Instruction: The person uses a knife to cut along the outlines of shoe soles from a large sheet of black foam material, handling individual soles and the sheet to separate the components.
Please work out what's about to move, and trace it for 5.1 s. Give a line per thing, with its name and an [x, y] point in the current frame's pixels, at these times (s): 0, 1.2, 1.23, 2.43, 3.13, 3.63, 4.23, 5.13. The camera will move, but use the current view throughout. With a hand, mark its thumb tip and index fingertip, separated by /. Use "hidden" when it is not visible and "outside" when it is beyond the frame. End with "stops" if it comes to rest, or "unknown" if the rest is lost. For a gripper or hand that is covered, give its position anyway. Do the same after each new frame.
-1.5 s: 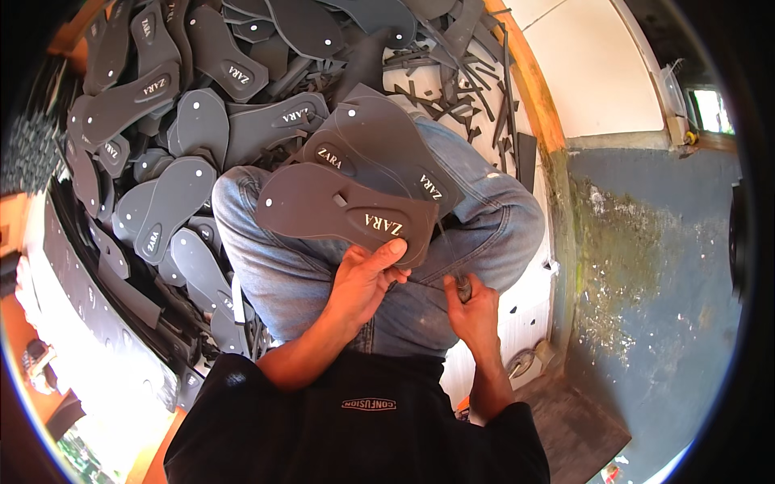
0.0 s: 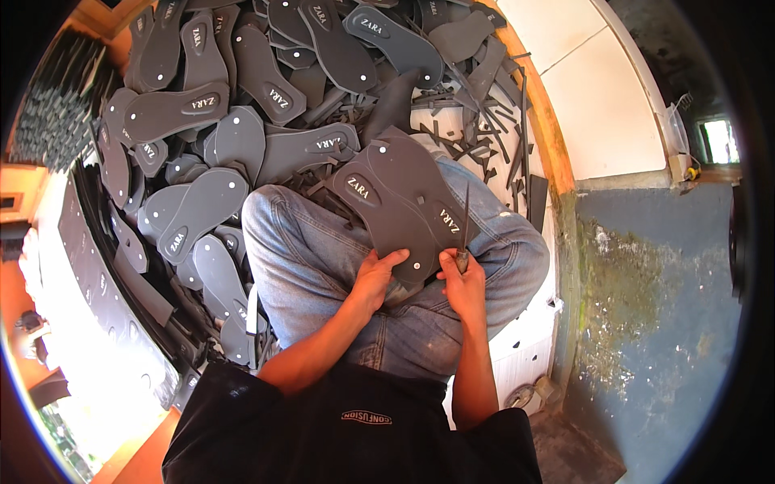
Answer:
knife: [465, 236] [455, 290] [457, 288] [480, 183] [436, 307] [431, 297] [422, 277] [403, 248]
black foam ZARA sole: [385, 224] [364, 236] [368, 238] [357, 235] [358, 228] [358, 228] [357, 227] [348, 228]
black foam ZARA sole: [421, 188] [406, 196] [411, 199] [400, 199] [404, 191] [402, 189] [399, 188] [395, 194]
left hand: [405, 250]/[402, 243] [377, 247]/[378, 242] [380, 250]/[381, 245] [371, 253]/[373, 248] [375, 245]/[378, 241] [378, 245]/[382, 249] [377, 245]/[381, 248] [366, 251]/[372, 256]
right hand: [446, 254]/[444, 257] [431, 312]/[433, 315] [431, 312]/[433, 314] [448, 206]/[454, 221] [428, 321]/[437, 334] [423, 318]/[427, 330] [419, 297]/[421, 306] [400, 273]/[404, 267]

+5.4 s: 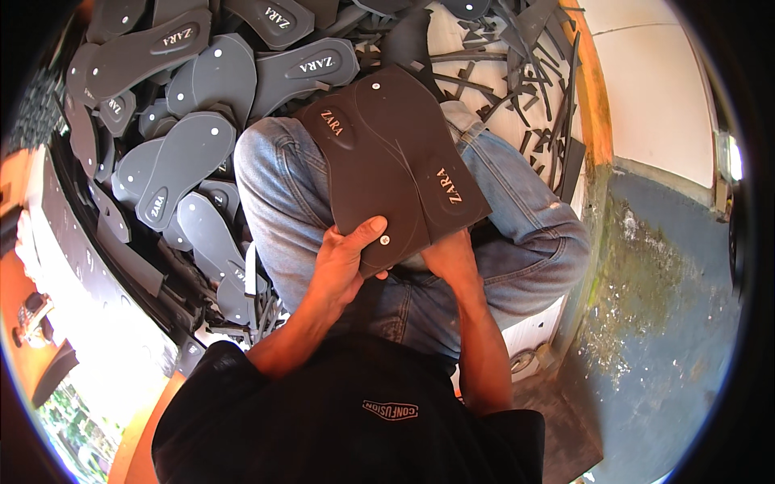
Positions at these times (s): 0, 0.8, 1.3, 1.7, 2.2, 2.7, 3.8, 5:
knife: [417, 191] [401, 164] [386, 143] [372, 123] [364, 107] [364, 111] [428, 254] [540, 212]
black foam ZARA sole: [363, 181] [356, 184] [354, 182] [356, 182] [362, 184] [365, 218] [349, 302] [385, 174]
black foam ZARA sole: [420, 139] [402, 142] [396, 142] [393, 145] [406, 154] [425, 177] stops
left hand: [379, 218]/[386, 218] [370, 218]/[380, 223] [369, 217]/[379, 222] [371, 216]/[381, 224] [377, 216]/[385, 222] [375, 267]/[378, 267] [340, 210]/[347, 217] [436, 205]/[441, 210]
right hand: [416, 227]/[422, 208] [418, 210]/[419, 183] [416, 192]/[423, 171] [399, 186]/[407, 166] [384, 167]/[395, 152] [374, 171]/[388, 160] [421, 260]/[439, 272] [480, 225]/[476, 250]

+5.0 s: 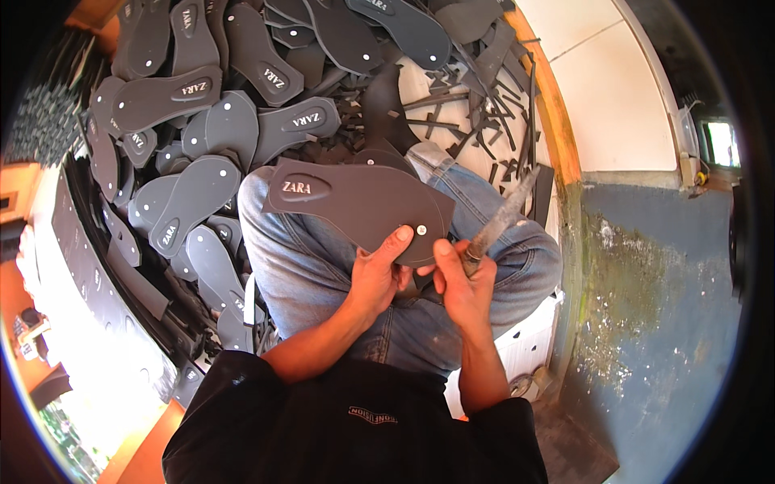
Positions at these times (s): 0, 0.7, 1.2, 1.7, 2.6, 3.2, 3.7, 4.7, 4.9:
knife: [496, 225] [433, 249] [426, 267] [411, 289] [518, 192] [464, 285] [424, 254] [457, 232] [467, 236]
black foam ZARA sole: [361, 206] [358, 240] [335, 282] [339, 325] [374, 160] [374, 227] [358, 239] outside outside
black foam ZARA sole: [385, 161] [385, 161] [385, 161] [385, 161] [385, 161] [385, 161] [385, 161] [405, 204] [406, 203]
left hand: [403, 228]/[410, 233] [402, 274]/[403, 273] [297, 222]/[311, 227] [347, 248]/[352, 253] [384, 226]/[390, 231] [414, 250]/[423, 257] [400, 275]/[405, 279] [381, 159]/[364, 154] [375, 151]/[368, 146]
right hand: [443, 242]/[444, 266] [433, 272]/[440, 278] [398, 305]/[403, 312] [405, 295]/[419, 305] [464, 212]/[456, 220] [453, 297]/[462, 316] [426, 276]/[433, 281] [438, 248]/[442, 261] [446, 246]/[446, 262]

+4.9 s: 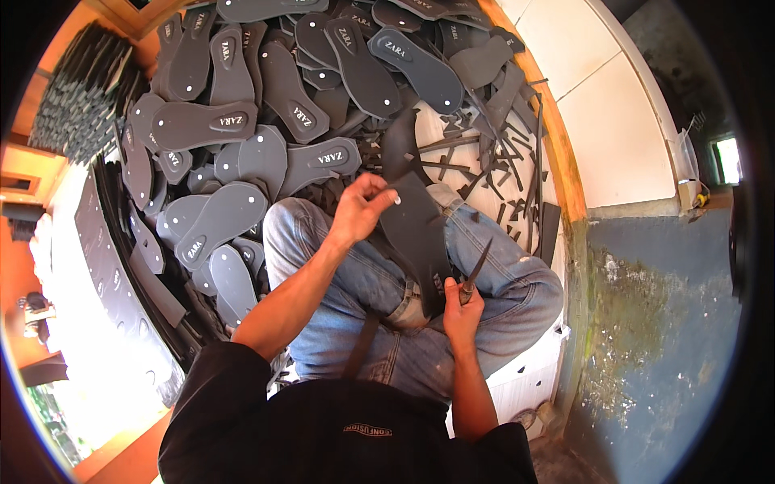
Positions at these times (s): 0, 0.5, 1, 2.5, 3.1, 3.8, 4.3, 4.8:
knife: [475, 272] [435, 313] [440, 333] [493, 287] [448, 290] [431, 325] [424, 324] [439, 233]
black foam ZARA sole: [419, 240] [374, 329] [377, 339] [396, 252] [382, 271] [352, 333] [357, 345] [370, 342]
left hand: [393, 191]/[386, 185] [388, 260]/[383, 264] [393, 278]/[389, 281] [412, 274]/[422, 275] [400, 304]/[406, 308] [360, 255]/[361, 264] [382, 277]/[382, 284] [388, 258]/[397, 270]
right hand: [454, 281]/[453, 296] [427, 315]/[441, 328] [439, 335]/[450, 345] [462, 298]/[467, 318] [445, 309]/[451, 317] [414, 335]/[429, 348] [419, 331]/[431, 340] [422, 264]/[426, 279]

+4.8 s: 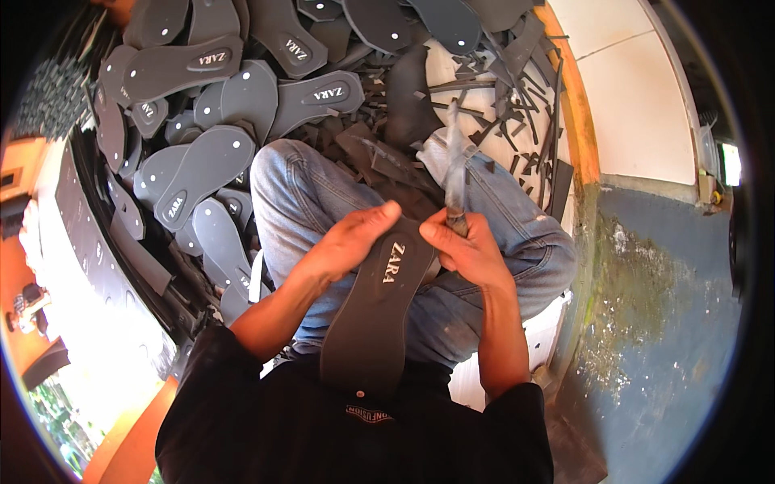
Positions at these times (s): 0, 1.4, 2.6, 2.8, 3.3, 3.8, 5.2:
knife: [455, 181] [471, 223] [428, 225] [426, 217] [394, 196] [593, 148] [514, 197]
black foam ZARA sole: [377, 309] [385, 214] hidden hidden hidden hidden hidden
large black foam sheet with sole outlines: [97, 266] [97, 266] [108, 253] [116, 261] [168, 223] [280, 182] [312, 149]
left hand: [395, 209]/[404, 222] [426, 263]/[426, 265] [172, 363]/[160, 361] [170, 377]/[150, 366] [294, 226]/[315, 235] [160, 322]/[165, 298] [244, 240]/[256, 227]
right hand: [435, 217]/[438, 234] [454, 248]/[457, 258] [420, 241]/[432, 246] [414, 239]/[425, 243] [357, 229]/[353, 226] [551, 151]/[551, 156] [482, 226]/[476, 236]

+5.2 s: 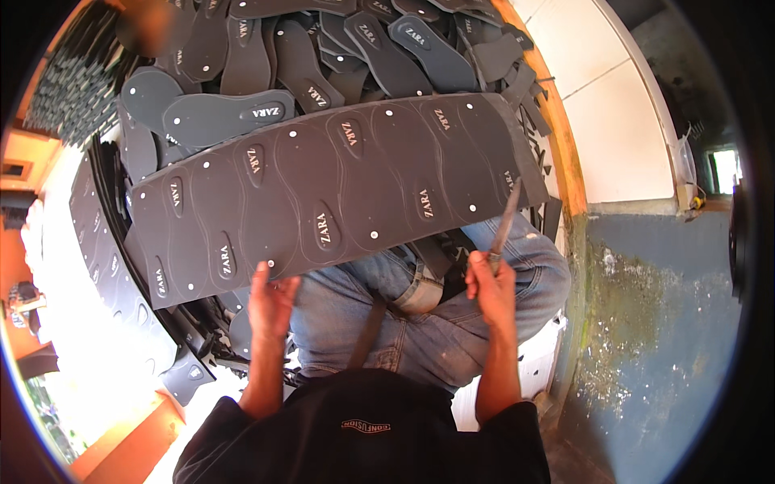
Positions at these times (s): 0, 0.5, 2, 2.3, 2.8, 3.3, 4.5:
knife: [504, 227] [457, 255] [420, 273] [410, 229] [406, 181] [390, 141] [483, 155]
large black foam sheet with sole outlines: [327, 188] [323, 202] [330, 208] [329, 208] [328, 208] [323, 208] [257, 229]
left hand: [261, 265]/[272, 256] [267, 268]/[284, 261] [403, 237]/[402, 258] [403, 238]/[404, 260] [403, 233]/[404, 257] [397, 230]/[399, 250] [374, 274]/[379, 299]
right hand: [476, 254]/[471, 265] [436, 280]/[436, 288] [411, 285]/[413, 288] [396, 265]/[402, 262] [400, 227]/[403, 220] [414, 190]/[417, 186] [467, 162]/[470, 151]

